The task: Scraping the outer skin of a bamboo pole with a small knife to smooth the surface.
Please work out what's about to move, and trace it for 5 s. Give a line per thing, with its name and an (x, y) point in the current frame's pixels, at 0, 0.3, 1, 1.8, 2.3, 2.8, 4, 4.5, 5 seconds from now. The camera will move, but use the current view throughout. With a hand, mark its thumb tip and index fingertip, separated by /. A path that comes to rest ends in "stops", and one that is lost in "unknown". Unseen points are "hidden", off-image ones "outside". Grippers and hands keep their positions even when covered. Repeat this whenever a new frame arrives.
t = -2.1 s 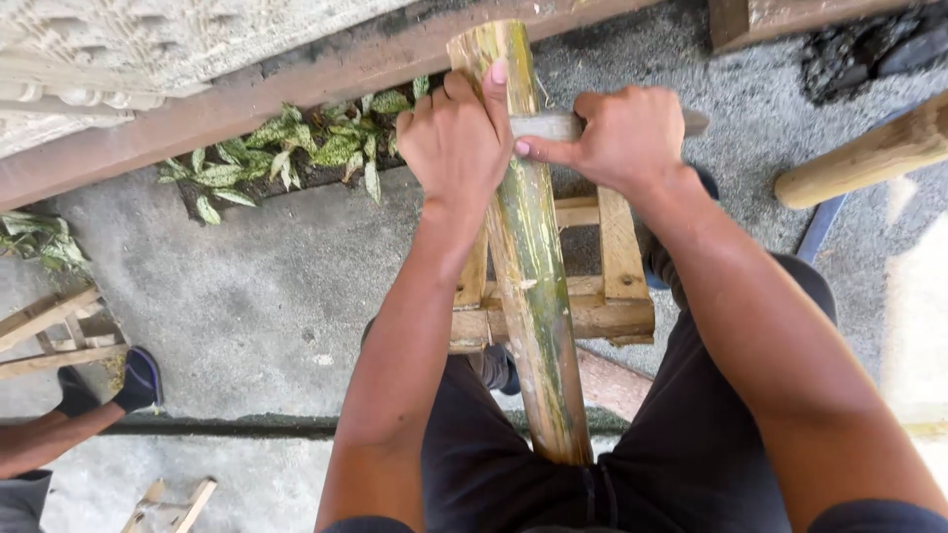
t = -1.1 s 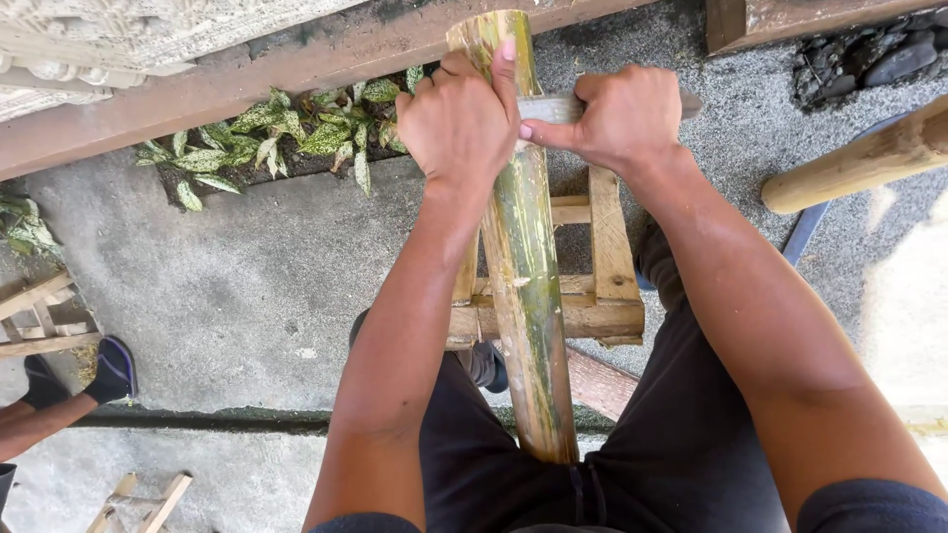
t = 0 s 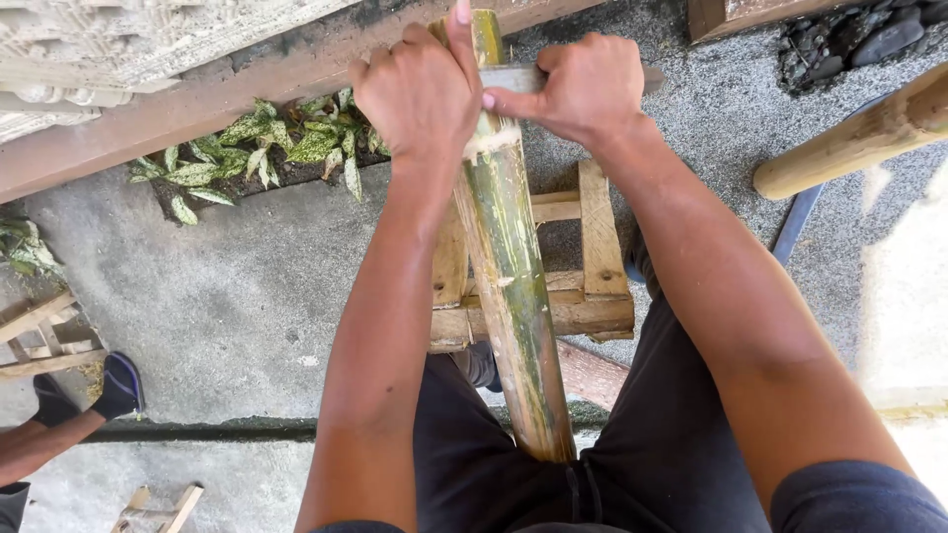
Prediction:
small knife with dark handle: (523, 81) (526, 64) (518, 8) (526, 52) (526, 53) (521, 19) (527, 48) (526, 40) (577, 20)
left hand: (464, 17)/(433, 77) (464, 2)/(432, 70) outside/(420, 18) outside/(426, 39) outside/(440, 50) outside/(435, 27) outside/(442, 33) outside/(439, 36) (504, 133)/(407, 80)

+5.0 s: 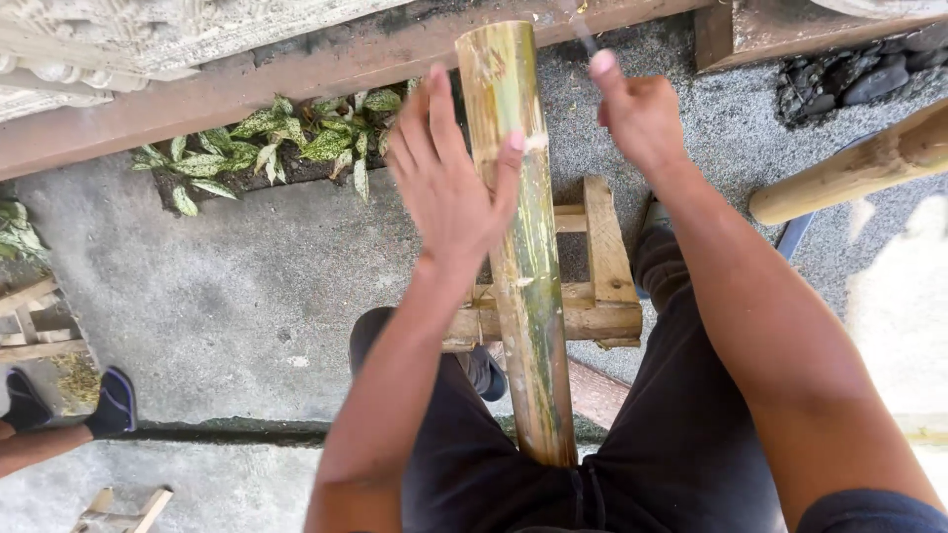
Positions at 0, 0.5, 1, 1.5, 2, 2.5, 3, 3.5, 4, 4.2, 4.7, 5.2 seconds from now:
small knife with dark handle: (588, 40) (592, 66) (580, 198) (554, 206) (538, 196) (520, 195) (533, 188) (535, 168) (538, 193) (539, 189) (540, 185) (542, 181)
green, partly scraped bamboo pole: (523, 249) (530, 292) (514, 276) (519, 268) (522, 276) (518, 261) stops
left hand: (523, 134)/(435, 74) (561, 227)/(452, 169) (543, 232)/(445, 175) (544, 221)/(450, 165) (544, 221)/(466, 182) (443, 155)/(433, 156) (461, 137)/(448, 122) (468, 114)/(460, 118) (473, 139)/(456, 123) (472, 139)/(458, 123) (472, 134)/(456, 122) (474, 129)/(457, 119)
right hand: (598, 65)/(607, 126) (559, 101)/(580, 145) (570, 214)/(615, 251) (558, 240)/(612, 260) (511, 221)/(595, 213) (501, 219)/(582, 198) (506, 218)/(585, 197) (506, 203)/(589, 182) (511, 222)/(590, 205) (509, 221)/(591, 205) (511, 217)/(589, 197) (515, 215)/(593, 193)

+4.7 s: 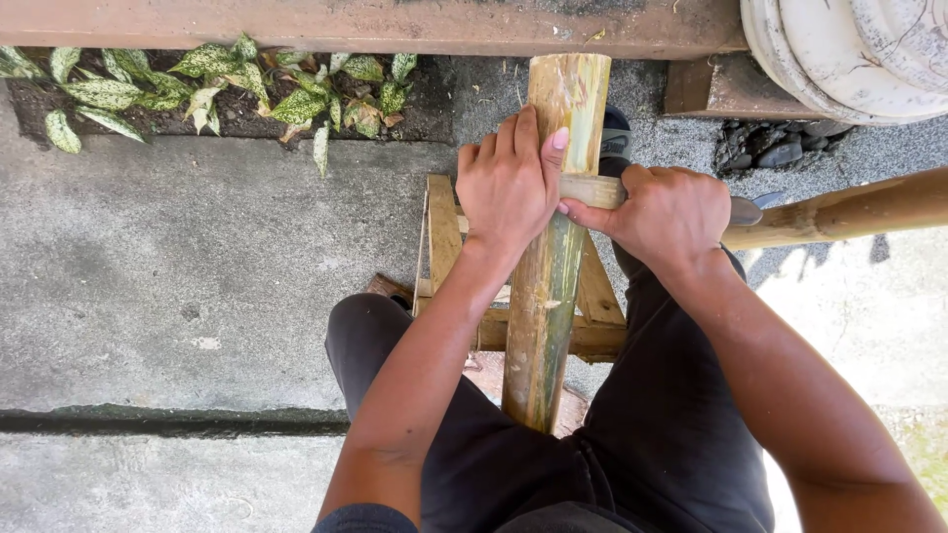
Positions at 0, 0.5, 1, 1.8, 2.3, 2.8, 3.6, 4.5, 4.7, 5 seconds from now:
small knife with dark handle: (603, 192) (603, 188) (603, 183) (604, 178) (610, 176) (609, 163) (603, 177) (605, 167) (607, 146) (609, 145)
left hand: (559, 131)/(527, 111) (561, 127)/(524, 107) (560, 119)/(527, 112) (563, 113)/(532, 109) (569, 113)/(535, 110) (565, 96)/(534, 96) (563, 110)/(529, 93) (559, 92)/(532, 86) (562, 83)/(532, 78) (566, 75)/(535, 70)
right hand: (560, 215)/(638, 211) (561, 213)/(638, 208) (561, 206)/(638, 202) (565, 199)/(636, 197) (568, 203)/(645, 198) (570, 187)/(646, 189) (565, 204)/(640, 197) (566, 192)/(640, 191) (566, 176)/(642, 170) (571, 169)/(645, 164)

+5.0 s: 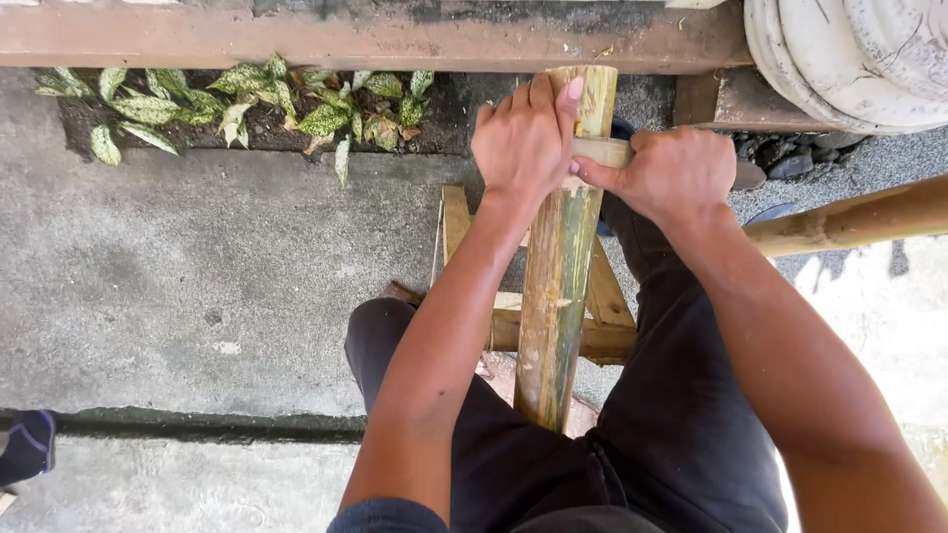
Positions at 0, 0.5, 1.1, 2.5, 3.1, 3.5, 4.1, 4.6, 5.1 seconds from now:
small knife with dark handle: (610, 152) (612, 122) (608, 86) (614, 137) (614, 106) (608, 109) (609, 94) (606, 85) (591, 209)
left hand: (570, 87)/(541, 85) (569, 49)/(537, 62) (562, 11)/(534, 31) (571, 61)/(535, 69) (573, 32)/(540, 66) (571, 31)/(538, 67) (573, 27)/(537, 66) outside/(538, 13) (549, 238)/(506, 193)
right hand: (575, 175)/(645, 170) (576, 146)/(649, 144) (572, 108)/(647, 110) (580, 158)/(650, 155) (583, 132)/(653, 127) (574, 126)/(650, 128) (577, 124)/(648, 126) (571, 106)/(652, 115) (559, 222)/(628, 227)

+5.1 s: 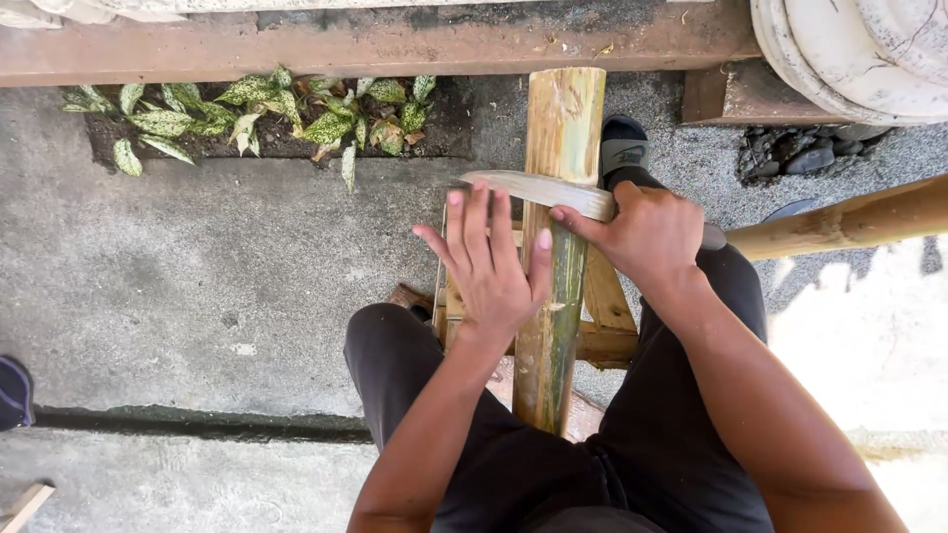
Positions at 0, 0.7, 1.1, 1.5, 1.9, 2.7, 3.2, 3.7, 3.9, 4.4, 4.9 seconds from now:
small knife with dark handle: (587, 201) (583, 192) (584, 189) (587, 172) (586, 173) (586, 168) (589, 145) (589, 140) (588, 127) (587, 92) (587, 65)
left hand: (539, 230)/(494, 186) (538, 139)/(526, 126) (544, 134)/(528, 137) (547, 120)/(531, 133) (545, 120)/(525, 102) (546, 109)/(526, 91) (545, 89)/(526, 76) (545, 75)/(525, 96) (545, 63)/(522, 72) (547, 27)/(515, 15) outside/(527, 31)
right hand: (555, 215)/(626, 219) (544, 213)/(618, 204) (545, 212)/(619, 203) (546, 196)/(620, 187) (545, 202)/(622, 190) (549, 191)/(622, 179) (549, 169)/(624, 158) (553, 163)/(628, 151) (552, 152)/(627, 141) (552, 117)/(633, 111) (556, 79)/(630, 77)

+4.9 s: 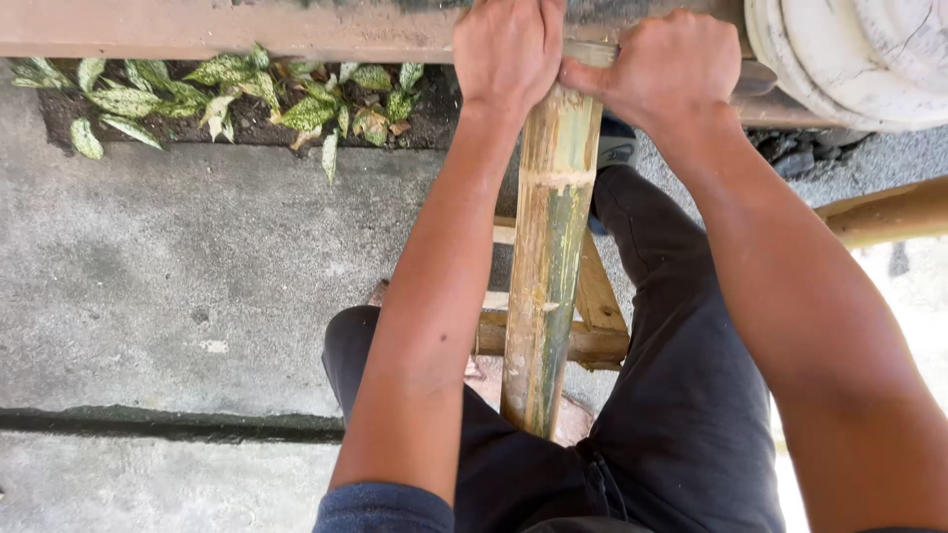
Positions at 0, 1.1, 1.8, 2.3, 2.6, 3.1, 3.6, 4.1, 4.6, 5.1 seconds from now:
small knife with dark handle: (600, 55) (602, 114) (597, 198) (591, 193) (591, 188) (594, 178) (600, 141) (602, 146) (607, 108) (607, 90)
left hand: outside/(534, 11) (551, 35)/(517, 30) (547, 134)/(523, 116) (540, 125)/(520, 114) (537, 128)/(521, 115) (538, 108)/(525, 103) (540, 82)/(529, 84) (547, 68)/(531, 72) (550, 36)/(526, 40) (552, 14)/(524, 14)
right hand: (566, 69)/(646, 70) (561, 136)/(642, 124) (555, 213)/(631, 207) (548, 218)/(631, 206) (544, 214)/(629, 204) (549, 205)/(635, 192) (557, 173)/(643, 164) (561, 167)/(647, 159) (565, 145)/(653, 144) (564, 121)/(652, 115)

